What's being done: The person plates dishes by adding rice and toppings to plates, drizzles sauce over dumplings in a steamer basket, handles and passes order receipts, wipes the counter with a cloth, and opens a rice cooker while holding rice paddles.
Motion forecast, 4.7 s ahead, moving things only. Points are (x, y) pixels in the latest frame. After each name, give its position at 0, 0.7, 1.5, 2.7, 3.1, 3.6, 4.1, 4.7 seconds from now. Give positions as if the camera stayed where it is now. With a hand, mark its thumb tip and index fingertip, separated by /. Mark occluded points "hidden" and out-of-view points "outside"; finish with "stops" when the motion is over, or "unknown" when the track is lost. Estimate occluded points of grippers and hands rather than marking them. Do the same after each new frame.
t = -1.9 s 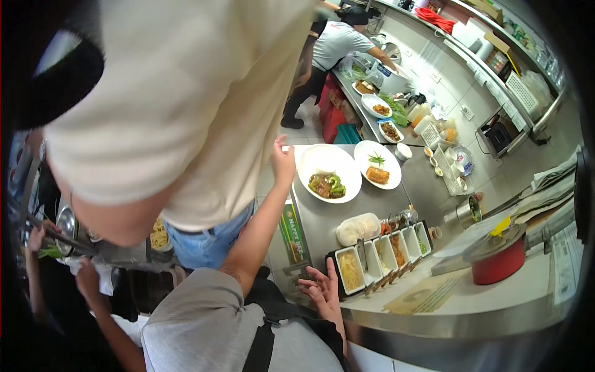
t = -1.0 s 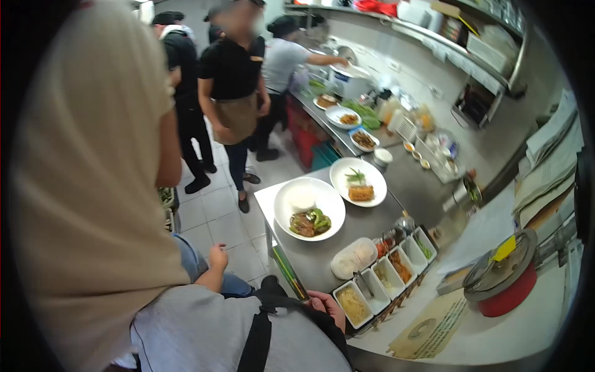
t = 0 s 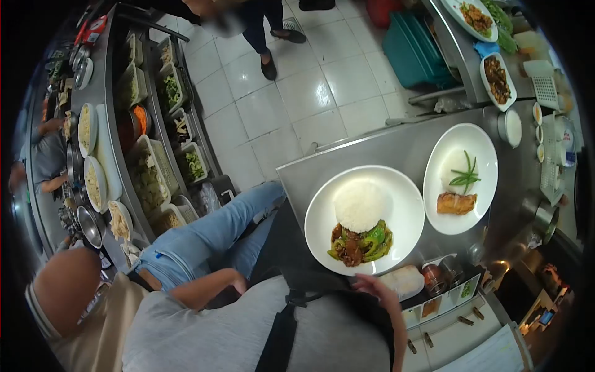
blue cloth: (484, 48) (484, 48) (484, 48) (484, 48) (484, 48) (484, 48) (476, 60) (417, 74)
left hand: (253, 288)/(253, 286) (256, 263)/(255, 256) (320, 133)/(324, 119) (241, 18)/(255, 13) outside outside outside (491, 3)/(496, 17)
right hand: (362, 288)/(360, 275) (391, 346)/(394, 337) (400, 245)/(407, 233) (484, 314)/(497, 317) (388, 27)/(394, 41) (481, 41)/(498, 45) (480, 47)/(482, 53) (453, 77)/(444, 84)

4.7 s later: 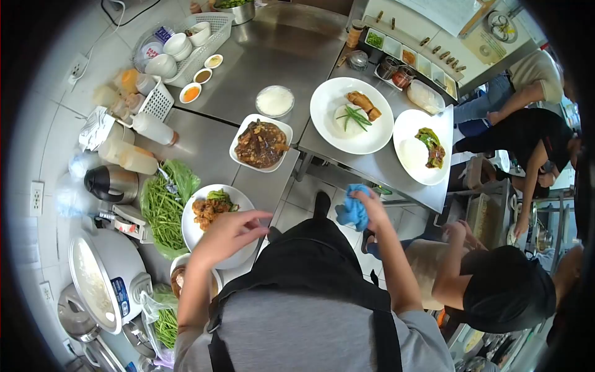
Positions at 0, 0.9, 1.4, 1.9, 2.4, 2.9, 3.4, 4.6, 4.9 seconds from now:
blue cloth: (354, 208) (366, 147) (292, 66) (288, 73) (288, 73) (288, 73) (288, 73) (288, 73) (262, 49)
squeeze bottle of dark sauce: (136, 159) (136, 159) (136, 159) (136, 159) (136, 159) (136, 159) (134, 160) (405, 119) (405, 107)
wooden clothespin: (342, 60) (342, 60) (336, 65) (420, 27) (406, 32) hidden hidden hidden hidden
left hand: (262, 232)/(269, 216) (375, 150)/(370, 128) (285, 62)/(272, 54) (246, 68)/(236, 61) (206, 141)/(193, 133) (124, 147)/(110, 146) (136, 152)/(117, 156) (290, 74)/(291, 66) (263, 45)/(260, 37)
right hand: (352, 192)/(350, 191) (371, 132)/(368, 134) (338, 67)/(336, 66) (418, 24)/(419, 23) (409, 30)/(411, 28) (245, 60)/(239, 53) (160, 155)/(146, 148) (401, 118)/(384, 105) (401, 107)/(384, 92)

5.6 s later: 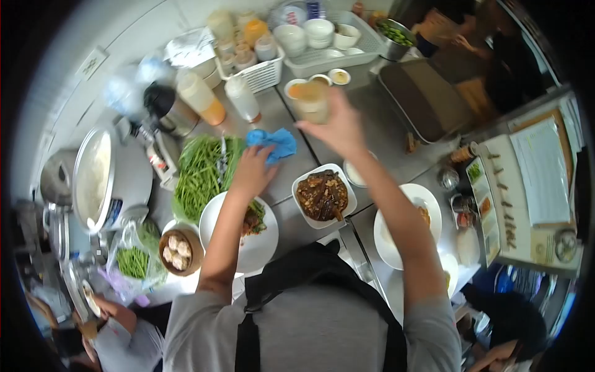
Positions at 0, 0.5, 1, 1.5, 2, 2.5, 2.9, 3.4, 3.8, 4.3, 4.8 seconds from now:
white plate with rice, green beans and fried meat: (407, 223) (407, 223) (407, 223) (407, 223) (407, 223) (407, 223) (407, 223) (411, 225) (410, 225) (424, 192) (400, 121)
squeeze bottle of dark sauce: (313, 103) (253, 105) (257, 108) stops
wooden clothespin: (409, 142) (409, 142) (416, 137) (507, 165) (497, 160) hidden hidden hidden hidden hidden hidden
wooden clothespin: (414, 142) (414, 142) (414, 142) (414, 142) (424, 148) (481, 177) (505, 187) (506, 182) hidden hidden hidden
left hand: (273, 167)/(272, 146) (252, 175)/(252, 157) (311, 167)/(320, 150) (421, 163)/(429, 156) (429, 154)/(431, 144) (457, 186)/(457, 171) (379, 237)/(374, 238) (383, 233)/(383, 223) (380, 232)/(381, 223) (383, 199)/(385, 192) (349, 146)/(354, 136)
right hand: (301, 124)/(322, 91) (250, 121)/(265, 91) (414, 139)/(419, 132) (510, 166)/(512, 165) (499, 165)/(502, 161) (495, 183)/(494, 180) (515, 183)/(512, 188) (511, 184)/(513, 180) (503, 184)/(507, 175) (502, 185)/(507, 178) (410, 133)/(418, 118)

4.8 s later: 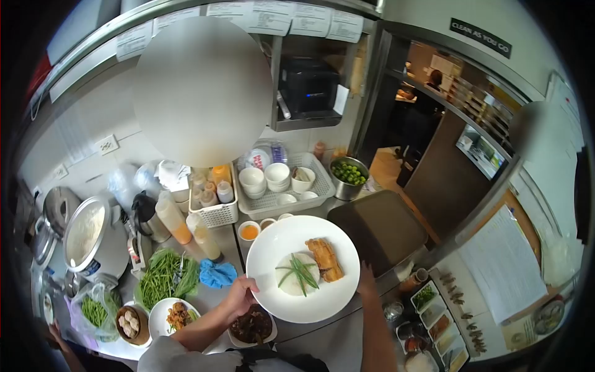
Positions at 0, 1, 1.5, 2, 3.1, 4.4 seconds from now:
white plate with rice, green beans and fried meat: (302, 269) (349, 249) (370, 239) (378, 227) stops
blue cloth: (218, 273) (218, 273) (218, 273) (218, 273) (218, 273) outside
brown serving tray: (377, 232) (351, 255) stops
wooden clothespin: hidden hidden (445, 273) (412, 240) (405, 243) (405, 243)
left hand: (255, 287)/(264, 279) (322, 255)/(325, 254) (350, 247)/(353, 245) (360, 237)/(360, 236) (253, 290)/(257, 279) outside
right hand: (350, 272)/(359, 256) (357, 303)/(364, 290) (450, 272)/(452, 268) (419, 239)/(419, 239) (363, 336)/(366, 326) outside

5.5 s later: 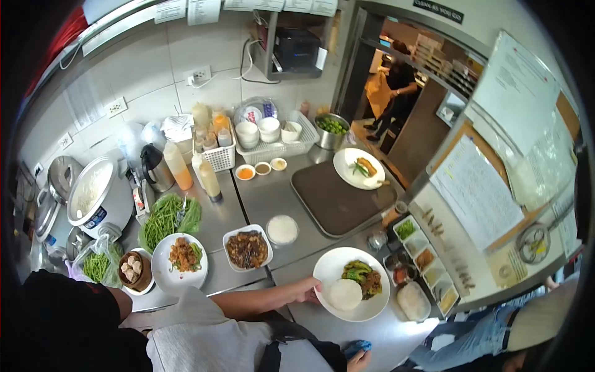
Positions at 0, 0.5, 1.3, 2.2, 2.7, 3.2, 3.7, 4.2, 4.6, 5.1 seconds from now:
white plate with rice, beef and broccoli: (351, 284) (337, 210) stops
blue cloth: (357, 349) (361, 340) (355, 298) (352, 301) (340, 297) (322, 355) (358, 364) (364, 353) stops
left hand: (320, 289)/(329, 284) (315, 214)/(319, 208) (345, 311)/(347, 298) (193, 307)/(204, 317) (185, 297)/(191, 299) (277, 358)/(293, 340) (325, 354)/(326, 351) (297, 334)/(300, 327) (342, 338)/(346, 335) (370, 330)/(377, 327)
right hand: (361, 349)/(364, 348) (361, 339)/(362, 342) (355, 297)/(349, 292) (356, 288)/(353, 289) (334, 308)/(347, 299) (328, 356)/(330, 355) (377, 366)/(369, 369) (381, 352)/(394, 346) (470, 319)/(471, 317) (490, 310)/(499, 315)

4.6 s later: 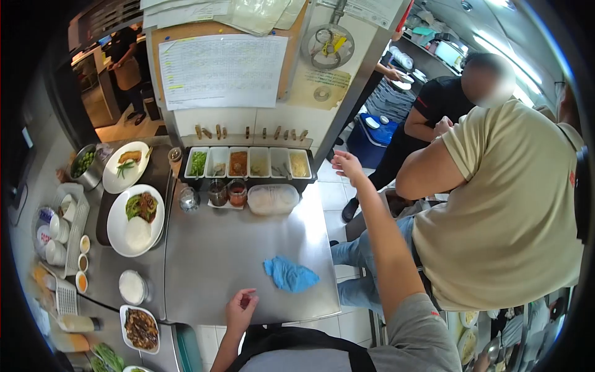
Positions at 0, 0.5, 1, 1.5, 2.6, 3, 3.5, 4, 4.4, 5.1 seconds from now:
small white dish: hidden hidden hidden hidden hidden (377, 89) (376, 97) (370, 103) (383, 93) (388, 97)
left hand: (256, 298)/(255, 292) (261, 269)/(262, 260) (274, 276)/(278, 272) (254, 251)/(259, 243) (271, 252)/(281, 246) (272, 246)/(280, 239) (279, 245)/(286, 238) (295, 242)/(302, 237) (307, 248)/(313, 241) (391, 149)/(370, 147)
right hand: (335, 157)/(334, 153) (346, 131)/(361, 125) (368, 123)/(363, 123) (371, 111)/(371, 117) (340, 126)/(345, 119) (396, 72)/(393, 70) (376, 101)/(392, 89) (370, 106)/(376, 112) (382, 95)/(389, 99) (388, 98)/(394, 102)

